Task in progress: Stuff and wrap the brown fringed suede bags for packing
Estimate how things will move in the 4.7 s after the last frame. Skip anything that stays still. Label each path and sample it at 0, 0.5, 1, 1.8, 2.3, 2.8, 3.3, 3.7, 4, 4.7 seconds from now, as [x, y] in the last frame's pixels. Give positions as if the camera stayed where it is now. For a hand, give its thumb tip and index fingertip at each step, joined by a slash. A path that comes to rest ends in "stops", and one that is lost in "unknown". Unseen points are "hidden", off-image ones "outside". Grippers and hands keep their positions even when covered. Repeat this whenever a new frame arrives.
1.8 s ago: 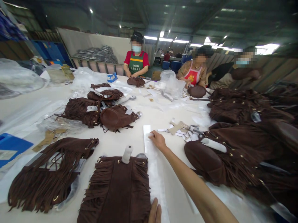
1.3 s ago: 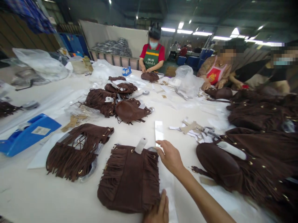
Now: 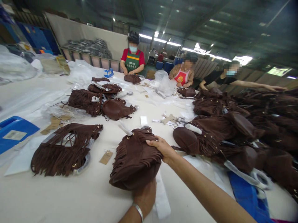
brown fringed suede bag: [137, 159] [156, 164] [152, 162] stops
long translucent white wrapping strip: [160, 186] [159, 200] [160, 197] [161, 199] stops
left hand: [151, 184]/[155, 173] [152, 184]/[157, 177] [152, 187]/[155, 188] [158, 220]/[163, 204] [154, 214]/[161, 202] [137, 179]/[146, 169] [135, 186]/[147, 173] [161, 185]/[167, 170] [160, 185]/[166, 171] [158, 185]/[165, 171]
right hand: [147, 141]/[148, 137] [170, 156]/[168, 153] [166, 156]/[166, 154] [167, 158]/[167, 156] [169, 158]/[170, 155] [174, 179]/[167, 172] [172, 179]/[167, 174] [171, 178]/[166, 171] [170, 177]/[166, 171] [160, 169]/[165, 156]

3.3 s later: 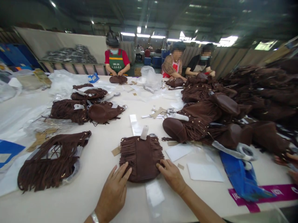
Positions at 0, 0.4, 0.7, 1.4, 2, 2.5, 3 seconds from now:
brown fringed suede bag: [142, 159] [142, 155] [142, 155] [144, 156] [141, 156] [142, 152] [141, 157]
left hand: [122, 181]/[133, 168] [150, 175]/[155, 160] [149, 176]/[154, 162] [149, 177]/[154, 163] [137, 153]/[141, 143] [138, 153]/[140, 141] [141, 155]/[141, 143]
right hand: [162, 168]/[156, 164] [161, 168]/[156, 162] [160, 167]/[155, 162] [149, 161]/[152, 147] [148, 148]/[151, 149] [148, 146]/[150, 136] [154, 148]/[158, 142]

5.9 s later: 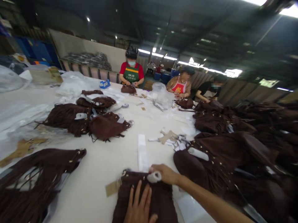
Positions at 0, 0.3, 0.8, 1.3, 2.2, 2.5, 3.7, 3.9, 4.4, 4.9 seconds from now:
brown fringed suede bag: [145, 199] outside [144, 221] [144, 221] outside outside outside outside [150, 217] [155, 219]
left hand: [156, 219]/[156, 195] [154, 222]/[154, 198] [133, 221]/[136, 199] outside outside outside outside outside outside outside
right hand: [154, 171]/[153, 176] [165, 213]/[161, 197] [152, 219]/[151, 199] [151, 221]/[151, 201] outside outside outside outside/[172, 222] outside/[177, 218] [161, 222]/[166, 198]

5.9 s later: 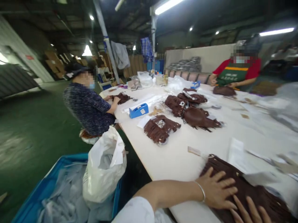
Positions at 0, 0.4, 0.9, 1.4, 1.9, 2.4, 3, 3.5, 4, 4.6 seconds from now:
brown fringed suede bag: [244, 195] [231, 191] [244, 200] [249, 202] [253, 201] [251, 199] [252, 200] [246, 198] stops
left hand: [242, 208]/[241, 190] [195, 195]/[202, 187] outside/[247, 218] [247, 215]/[248, 213] outside/[256, 220] [226, 205]/[251, 218] [228, 214]/[248, 222] [225, 214]/[240, 217] [223, 213]/[240, 210] [218, 208]/[235, 210]

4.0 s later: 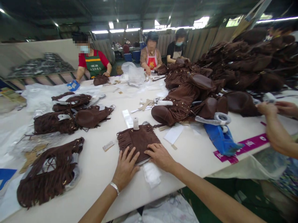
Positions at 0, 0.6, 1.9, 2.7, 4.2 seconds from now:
left hand: [138, 166]/[140, 154] [136, 166]/[140, 156] [144, 148]/[143, 150] [138, 147]/[137, 138] [139, 148]/[139, 141]
right hand: [151, 160]/[145, 153] [150, 160]/[146, 153] [136, 125]/[134, 123] [142, 139]/[136, 139] [153, 170]/[150, 173]

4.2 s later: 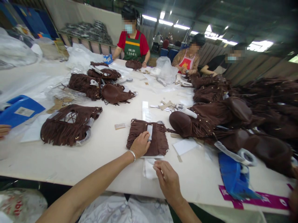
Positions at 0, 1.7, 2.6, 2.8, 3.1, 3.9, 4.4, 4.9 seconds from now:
long translucent white wrapping strip: [150, 167] [150, 152] [150, 149] [151, 149] [152, 144] [151, 147] [150, 136] [150, 139]
left hand: [149, 142]/[152, 136] [148, 141]/[151, 135] [147, 138]/[149, 129] [147, 140]/[151, 133] [147, 140]/[151, 133] [148, 139]/[151, 133] [147, 139]/[151, 136] [148, 139]/[151, 135]
right hand: [158, 169]/[154, 170] [155, 146]/[153, 150] [152, 131]/[152, 132] [153, 129]/[152, 130] [149, 118]/[147, 112] [152, 113]/[151, 115] [153, 136]/[150, 137] [151, 134]/[152, 136]

